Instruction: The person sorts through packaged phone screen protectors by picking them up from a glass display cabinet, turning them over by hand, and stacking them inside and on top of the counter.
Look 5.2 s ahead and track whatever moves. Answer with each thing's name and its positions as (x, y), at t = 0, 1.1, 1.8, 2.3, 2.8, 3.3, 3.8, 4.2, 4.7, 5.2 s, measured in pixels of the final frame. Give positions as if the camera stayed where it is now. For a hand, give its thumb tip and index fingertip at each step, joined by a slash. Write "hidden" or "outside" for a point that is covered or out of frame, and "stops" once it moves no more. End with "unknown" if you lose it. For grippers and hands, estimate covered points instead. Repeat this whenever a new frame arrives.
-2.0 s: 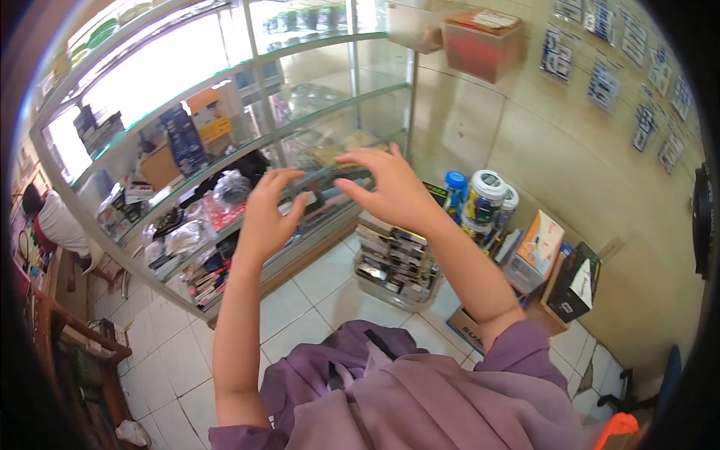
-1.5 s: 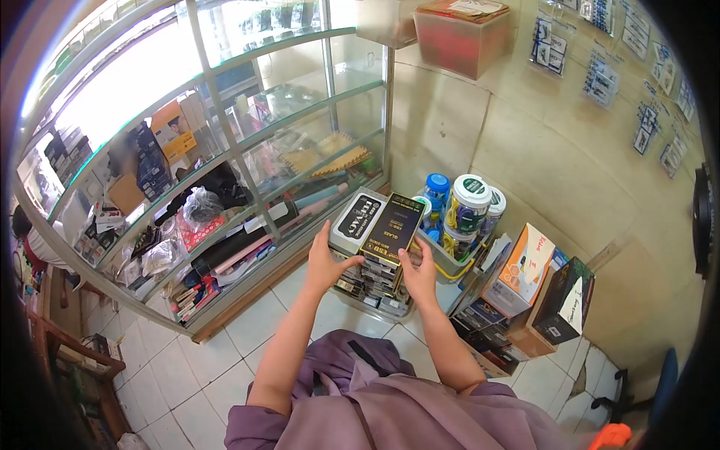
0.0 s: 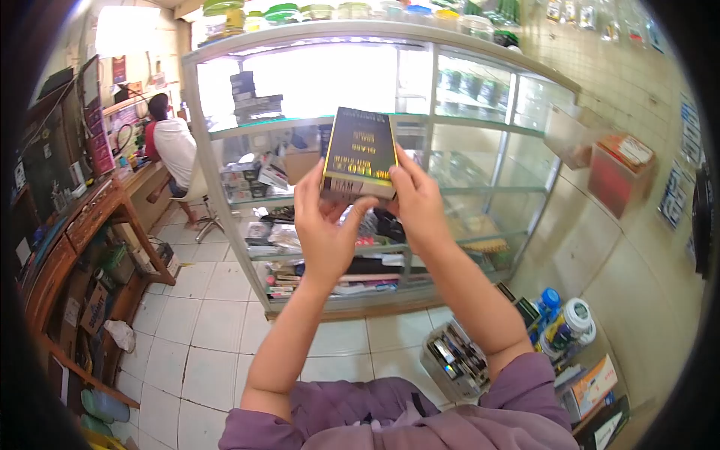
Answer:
white screen protector box with black label: (350, 196) (267, 91) stops
black and gold screen protector box: (360, 153) (267, 79) stops
black and gold screen protector box: hidden hidden hidden hidden (505, 312) (501, 303) (504, 300) (491, 293) (426, 296) (341, 277)
black and gold screen protector box: hidden hidden hidden hidden (523, 331) (515, 323) (517, 319) (515, 319) (449, 304) (372, 276)
left hand: (366, 197)/(333, 166) (259, 88)/(251, 89) (254, 107)/(254, 102) (281, 158)/(272, 147) (472, 303)/(476, 268) (481, 337)/(479, 296) (482, 333)/(485, 293) (475, 329)/(470, 287) (440, 342)/(405, 303) (389, 334)/(340, 295)
right hand: (391, 167)/(387, 148) (273, 92)/(285, 85) (276, 101)/(289, 99) (304, 152)/(309, 138) (526, 311)/(538, 287) (508, 343)/(521, 338) (510, 341)/(524, 337) (514, 342)/(518, 335) (451, 340)/(464, 321) (389, 312)/(401, 287)

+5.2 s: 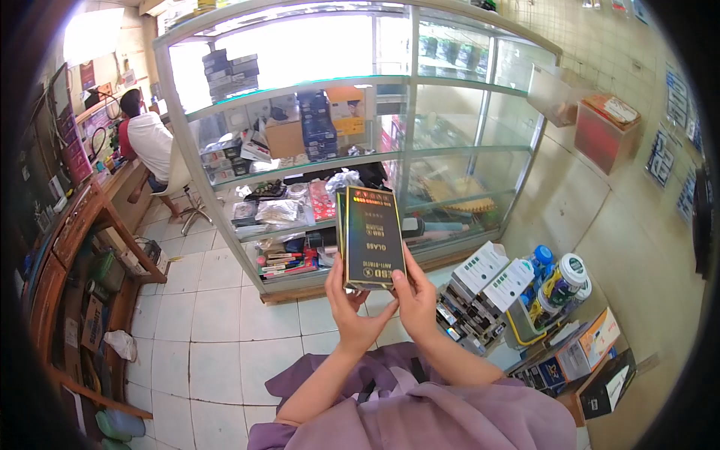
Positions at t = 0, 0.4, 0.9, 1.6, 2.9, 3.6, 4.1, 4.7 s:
black and gold screen protector box: (342, 238) (281, 140) (244, 45) (240, 50) hidden hidden hidden hidden
black and gold screen protector box: (372, 236) (287, 100) (245, 35) (239, 45) hidden hidden hidden hidden
white and green screen protector box: (480, 268) (480, 268) (480, 268) (480, 268) (480, 268) (487, 265) (486, 265) (477, 247)
white and green screen protector box: (509, 283) (509, 283) (509, 283) (509, 283) (509, 283) (507, 285) (508, 282) (529, 257)
left hand: (396, 296)/(341, 259) (285, 143)/(264, 122) (237, 43)/(231, 44) (231, 63)/(227, 56) (410, 229)/(410, 195) (479, 301)/(468, 257) (479, 296)/(468, 256) (467, 283)/(458, 241)
right hand: (394, 273)/(402, 246) (327, 116)/(325, 98) (256, 32)/(258, 30) (248, 53)/(250, 39) (466, 247)/(465, 195) (504, 304)/(519, 302) (498, 298)/(518, 296) (528, 279)/(536, 272)

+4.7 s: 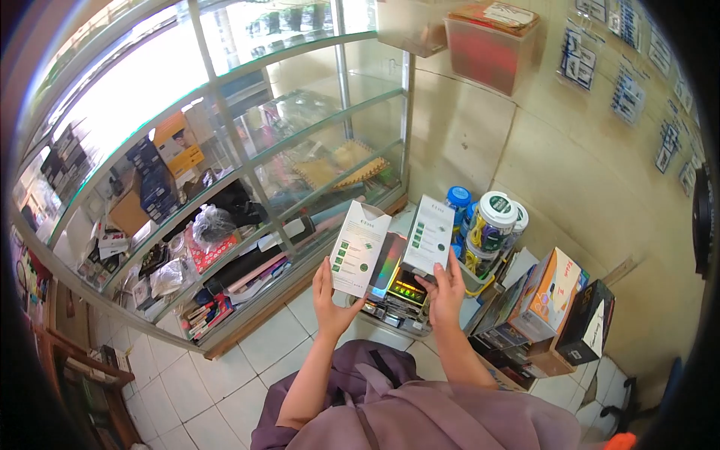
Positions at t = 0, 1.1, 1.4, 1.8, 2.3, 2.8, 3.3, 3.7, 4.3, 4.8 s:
white and green screen protector box: (359, 249) (181, 323) (176, 331) (137, 333) (70, 224) (81, 152) (90, 153) (92, 152) (90, 151) (74, 168)
white and green screen protector box: (430, 235) (217, 318) (203, 323) (153, 318) (47, 194) (74, 141) (81, 140) (85, 144) (83, 146) (70, 162)
left hand: (363, 294)/(327, 258) (263, 349)/(194, 345) (262, 356)/(189, 349) (219, 354)/(166, 337) (81, 219)/(60, 206) (91, 157)/(89, 164) (91, 158)/(87, 162) (87, 166)/(87, 169) (85, 172)/(85, 175) (91, 230)/(83, 216)
right hand: (436, 266)/(446, 248) (248, 334)/(261, 308) (229, 325)/(247, 292) (184, 312)/(189, 270) (67, 205)/(81, 158) (80, 148)/(102, 127) (103, 147)/(104, 134) (103, 146)/(103, 130) (104, 150)/(106, 117) (116, 188)/(118, 175)

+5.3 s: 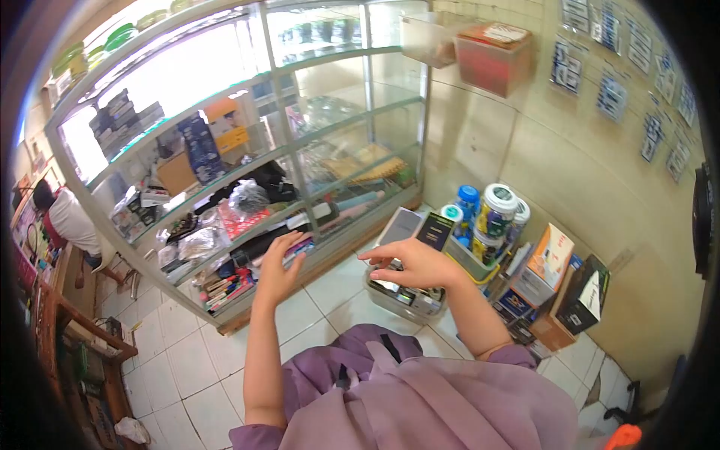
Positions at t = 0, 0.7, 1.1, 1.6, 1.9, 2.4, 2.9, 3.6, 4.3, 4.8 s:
silver holographic screen protector box: (399, 228) (400, 232) (400, 231) (398, 231) (388, 236) (385, 269) (383, 274) (264, 199) (144, 96) (147, 102)
black and gold screen protector box: (434, 232) (431, 237) (429, 239) (429, 232) (407, 234) (395, 240) (391, 243) (243, 150) (140, 85) (145, 94)
left hand: (303, 257)/(300, 236) (401, 265)/(373, 233) (401, 263)/(376, 237) (402, 263)/(375, 238) (400, 269)/(376, 242) (397, 276)/(369, 251) (389, 274)/(373, 255) (260, 212)/(227, 174) (141, 91)/(137, 99) (143, 99)/(135, 106)
right hand: (374, 277)/(364, 259) (435, 261)/(449, 247) (433, 258)/(445, 243) (433, 247)/(446, 236) (412, 255)/(425, 241) (398, 269)/(412, 246) (398, 271)/(408, 249) (278, 172)/(277, 144) (151, 75)/(155, 82) (147, 94)/(160, 85)

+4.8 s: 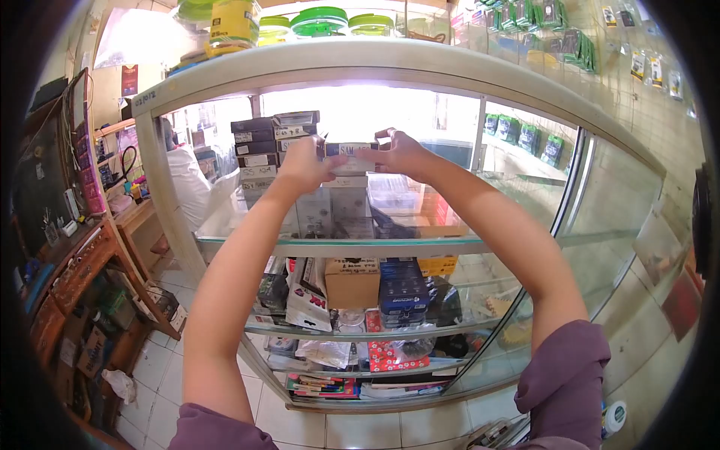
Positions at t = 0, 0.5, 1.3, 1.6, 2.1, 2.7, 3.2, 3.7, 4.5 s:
holographic screen protector box with black label: (555, 448) (555, 448) (555, 448) (555, 448) (555, 448) (555, 448) (534, 439) (532, 439) (527, 439)
silver-gray screen protector box: (547, 444) (547, 444) (547, 444) (547, 444) (547, 444) (541, 447) (536, 445) (538, 443) (528, 436)
left hand: (349, 159)/(326, 156) (320, 157)/(319, 139) (338, 213)/(324, 197) (396, 283)/(345, 267) outside outside/(543, 445) (513, 447)/(512, 437) (509, 448)/(512, 437) outside/(509, 442)
right hand: (356, 152)/(374, 142) (353, 156)/(369, 115) (361, 185)/(388, 140) (414, 247)/(410, 211) outside outside outside outside outside

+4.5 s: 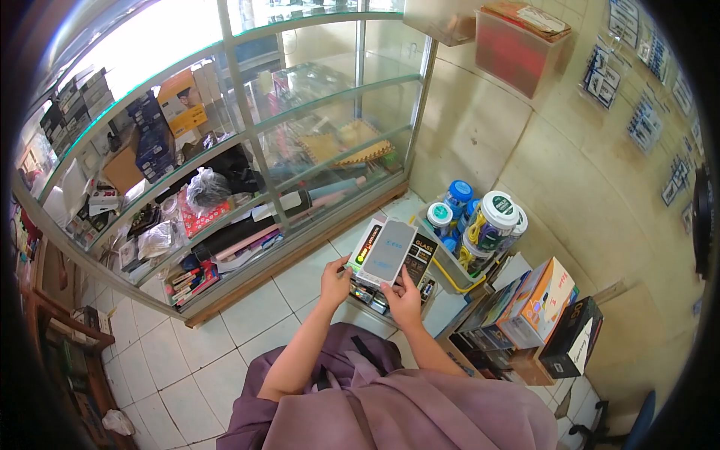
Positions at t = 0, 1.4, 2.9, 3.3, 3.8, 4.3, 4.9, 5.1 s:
holographic screen protector box with black label: (366, 247) (333, 265) (72, 84) (80, 81) (85, 70) (84, 75) hidden hidden
silver-gray screen protector box: (388, 251) (356, 258) (73, 68) (82, 72) (86, 66) (90, 66) hidden hidden
left hand: (350, 269)/(348, 257) (338, 272)/(330, 269) (60, 74)/(65, 79) (67, 71)/(69, 87) (88, 94)/(75, 74) (93, 98)/(82, 81) (106, 129)/(93, 104) (125, 190)/(109, 148)
right hand: (382, 286)/(401, 265) (347, 295)/(372, 261) (68, 77)/(87, 51) (79, 73)/(94, 53) (85, 67)/(99, 52) (92, 65)/(107, 44) (105, 113)/(108, 83) (132, 175)/(125, 133)

